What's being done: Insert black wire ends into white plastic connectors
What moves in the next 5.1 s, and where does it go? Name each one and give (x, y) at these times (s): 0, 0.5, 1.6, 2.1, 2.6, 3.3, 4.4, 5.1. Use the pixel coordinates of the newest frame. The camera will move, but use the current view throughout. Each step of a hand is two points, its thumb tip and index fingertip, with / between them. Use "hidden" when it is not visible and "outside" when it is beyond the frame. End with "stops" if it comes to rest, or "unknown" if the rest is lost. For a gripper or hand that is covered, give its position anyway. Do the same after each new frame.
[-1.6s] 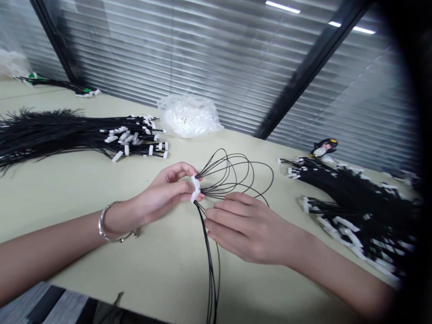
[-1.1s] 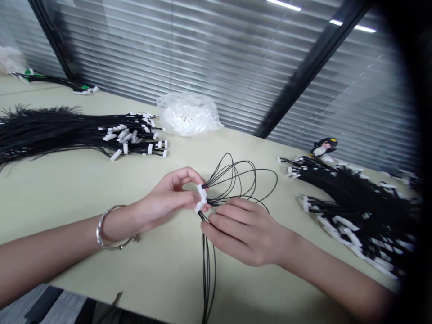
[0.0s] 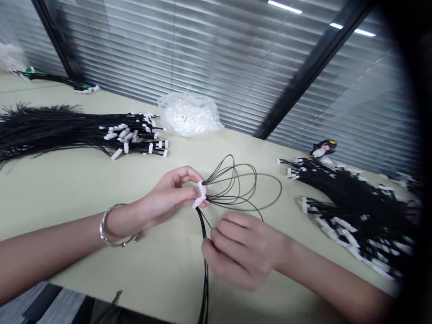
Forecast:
black wire harness with white connectors: (211, 195) (211, 196) (215, 202) (212, 199) (212, 200) (203, 182) (193, 187) (192, 195)
left hand: (202, 195)/(201, 183) (203, 199)/(203, 187) (206, 207)/(207, 193) (203, 201)/(204, 189) (204, 200)/(205, 189) (196, 181)/(192, 176) (178, 186)/(183, 180) (178, 198)/(183, 191)
right hand: (209, 250)/(210, 241) (212, 230)/(204, 219) (213, 237)/(207, 230) (207, 229)/(207, 221) (220, 228)/(199, 229) (204, 217)/(203, 209) (187, 206)/(185, 203) (190, 210)/(188, 215)

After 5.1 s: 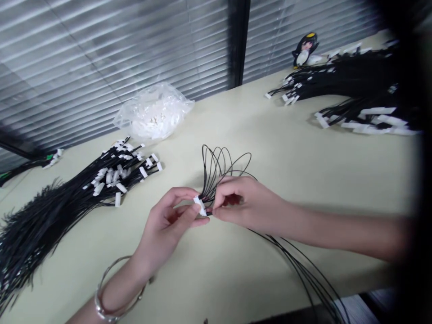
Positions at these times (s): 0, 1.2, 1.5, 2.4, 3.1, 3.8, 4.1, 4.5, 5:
left hand: (198, 207)/(197, 198) (197, 203)/(196, 192) (197, 202)/(195, 192) (196, 201)/(190, 192) (201, 209)/(197, 198) (200, 209)/(196, 199) stops
right hand: (217, 210)/(218, 215) (225, 203)/(226, 206) (222, 202)/(215, 206) (280, 93)/(264, 90) (218, 208)/(218, 208) (219, 209)/(219, 209) (219, 209)/(217, 208) (224, 215)/(218, 212) (220, 218)/(217, 216)

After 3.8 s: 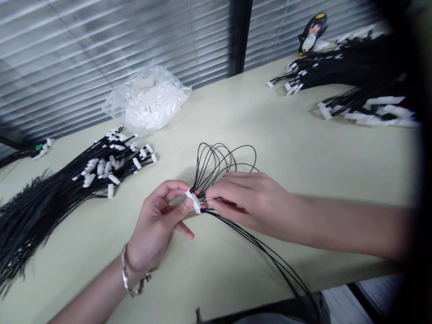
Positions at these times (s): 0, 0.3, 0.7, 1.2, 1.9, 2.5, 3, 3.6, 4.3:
black wire harness with white connectors: (203, 187) (203, 187) (206, 191) (207, 192) (197, 183) (201, 186) (190, 178) stops
left hand: (194, 201)/(190, 191) (194, 203)/(190, 192) (195, 205)/(192, 194) (195, 206)/(192, 193) (184, 196)/(174, 188) (187, 199)/(178, 191) (180, 191)/(171, 184) (175, 187)/(169, 182) (171, 182)/(169, 177)
right hand: (214, 201)/(214, 202) (214, 201)/(212, 201) (218, 207)/(213, 205) (215, 210)/(212, 208) (214, 203)/(215, 208) (214, 204)/(221, 214) (218, 180)/(198, 173) (230, 134)/(216, 146) unknown

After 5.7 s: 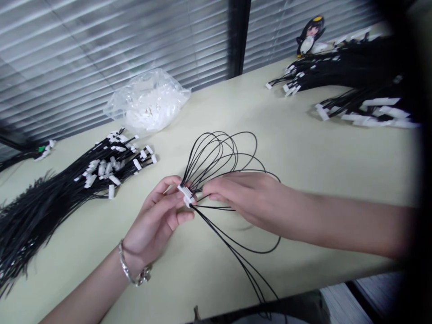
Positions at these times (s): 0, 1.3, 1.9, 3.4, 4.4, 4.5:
black wire harness with white connectors: (200, 184) (204, 191) (207, 193) (211, 187) (191, 182) (191, 182)
left hand: (184, 193)/(183, 182) (190, 200)/(192, 192) (193, 205)/(192, 196) (200, 209)/(202, 190) (177, 187)/(177, 175) (176, 185)/(176, 176)
right hand: (229, 199)/(208, 196) (220, 211)/(215, 203) (216, 215)/(215, 209) (221, 201)/(226, 198) (214, 201)/(200, 179) (216, 194)/(199, 172)

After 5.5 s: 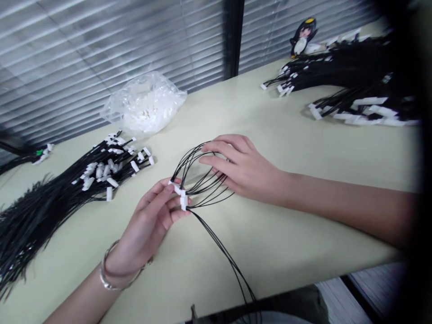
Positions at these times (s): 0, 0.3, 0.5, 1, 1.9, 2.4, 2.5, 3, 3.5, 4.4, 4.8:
black wire harness with white connectors: (196, 187) (206, 191) (215, 197) (214, 201) (197, 190) (199, 191) (200, 191) (203, 194) (204, 194) (203, 198) (204, 198)
left hand: (174, 187)/(180, 185) (172, 187)/(182, 187) (186, 206)/(196, 205) (206, 224)/(204, 221) (182, 196)/(185, 190) (185, 198)/(188, 193) (186, 199)/(190, 195) (185, 197)/(188, 196) (187, 200)/(191, 198) (191, 202)/(195, 201) (191, 202)/(195, 200)
right hand: (223, 169)/(203, 161) (229, 166)/(209, 161) (231, 166)/(211, 162) (230, 169)/(210, 165) (215, 220)/(206, 217) (216, 222)/(208, 218) (216, 220)/(207, 216) (219, 156)/(215, 158) (252, 99)/(246, 105) (219, 187)/(216, 190) (224, 187)/(217, 189)

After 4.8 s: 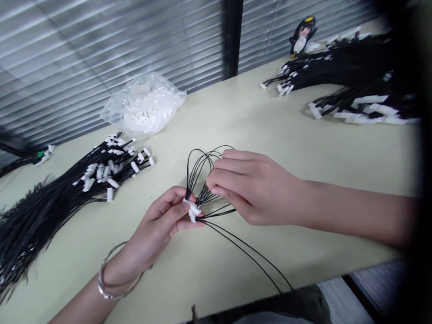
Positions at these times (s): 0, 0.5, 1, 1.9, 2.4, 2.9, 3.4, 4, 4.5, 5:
black wire harness with white connectors: (204, 198) (205, 198) (205, 198) (206, 201) (204, 193) (204, 190) (201, 181) (189, 178) stops
left hand: (191, 202)/(195, 201) (192, 204)/(196, 203) (192, 204)/(197, 203) (195, 209)/(200, 203) (193, 206)/(197, 199) (195, 205)/(198, 197) (196, 205)/(194, 195) (175, 192)/(170, 183) stops
right hand: (223, 187)/(217, 189) (230, 190)/(223, 192) (233, 191)/(223, 193) (227, 201)/(218, 199) (209, 210)/(213, 204) (208, 210)/(209, 206) (203, 196)/(205, 199) (212, 222)/(204, 212) (208, 202)/(214, 207) (203, 231)/(212, 230)

